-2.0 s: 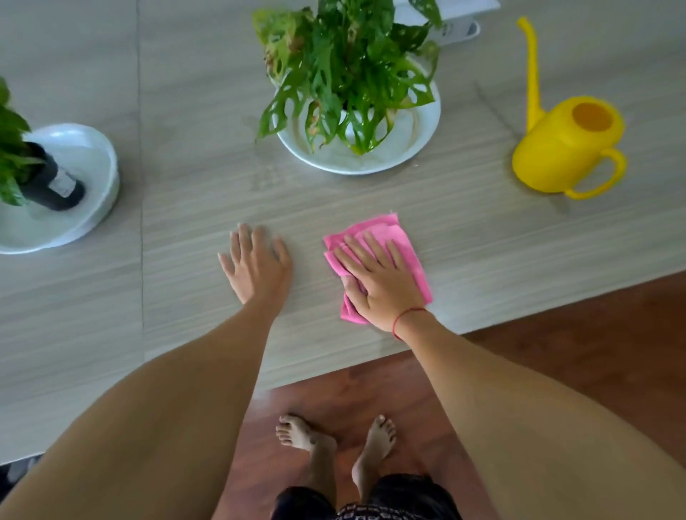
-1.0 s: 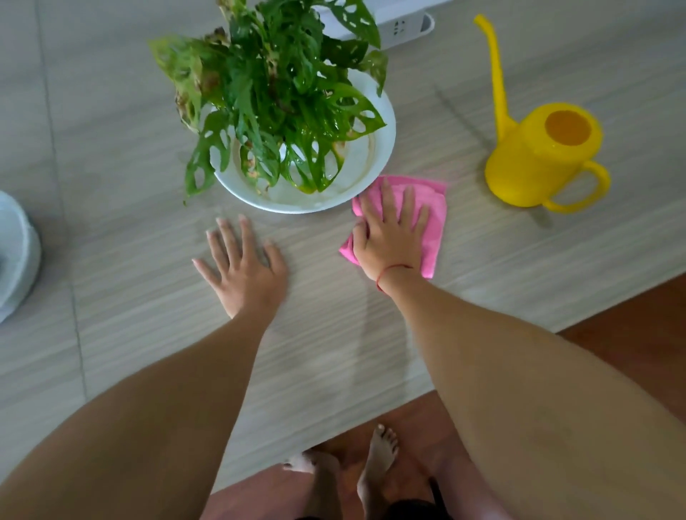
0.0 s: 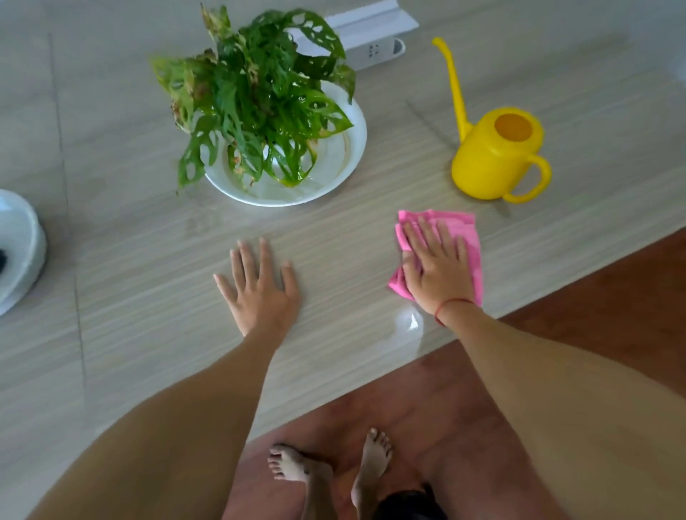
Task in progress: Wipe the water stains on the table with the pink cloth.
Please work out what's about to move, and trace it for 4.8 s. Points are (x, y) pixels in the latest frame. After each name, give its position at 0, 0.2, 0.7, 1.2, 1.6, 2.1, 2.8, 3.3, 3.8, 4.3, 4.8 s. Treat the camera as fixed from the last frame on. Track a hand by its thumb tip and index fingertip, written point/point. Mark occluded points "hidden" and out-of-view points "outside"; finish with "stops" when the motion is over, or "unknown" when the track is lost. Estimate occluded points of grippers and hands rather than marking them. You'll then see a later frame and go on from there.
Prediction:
pink cloth: (438, 256) (441, 256) (283, 259) (169, 232) (210, 245) (145, 267) (135, 261) (162, 231) (178, 269) (135, 339) (95, 367)
left hand: (285, 266)/(260, 239) (286, 266)/(262, 239) (104, 286)/(92, 272) (90, 290)/(74, 270) (77, 294)/(69, 270) (71, 297)/(57, 274) (65, 298)/(58, 275) (68, 297)/(60, 273) (17, 361)/outside (1, 386)/outside outside
right hand: (410, 253)/(410, 220) (409, 248)/(418, 218) (248, 265)/(249, 235) (135, 242)/(131, 212) (183, 250)/(178, 224) (114, 284)/(109, 261) (108, 282)/(96, 260) (120, 236)/(123, 211) (143, 279)/(138, 251) (114, 368)/(101, 348) (57, 402)/(57, 374)

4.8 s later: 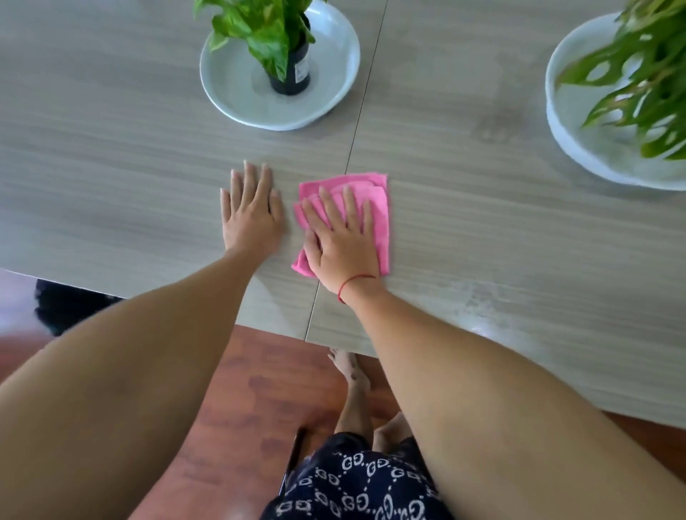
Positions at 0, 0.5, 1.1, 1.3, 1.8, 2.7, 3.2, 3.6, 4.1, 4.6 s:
pink cloth: (343, 224) (562, 284) (466, 284) (531, 305) (667, 311) outside outside outside outside (576, 296)
left hand: (270, 192)/(262, 165) (374, 227)/(350, 195) (369, 227)/(349, 194) (413, 215)/(395, 181) (570, 211)/(551, 179) (591, 190)/(568, 158) (592, 191)/(571, 158) (591, 188)/(568, 155) (521, 220)/(506, 187) (434, 224)/(415, 192)
right hand: (311, 236)/(309, 210) (532, 276)/(531, 242) (438, 292)/(430, 261) (503, 308)/(498, 270) (643, 293)/(648, 262) outside outside outside outside (552, 296)/(549, 259)

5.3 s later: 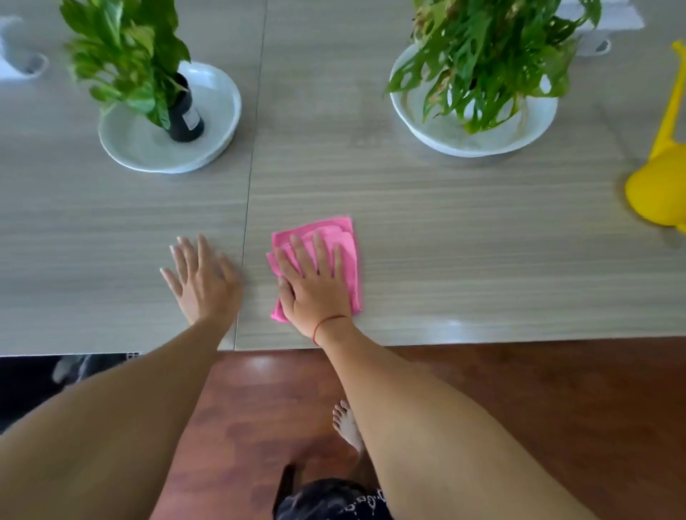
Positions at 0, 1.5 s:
pink cloth: (315, 268) (248, 265)
left hand: (217, 258)/(196, 237) (220, 268)/(219, 278)
right hand: (286, 280)/(284, 255) (258, 257)/(265, 253)

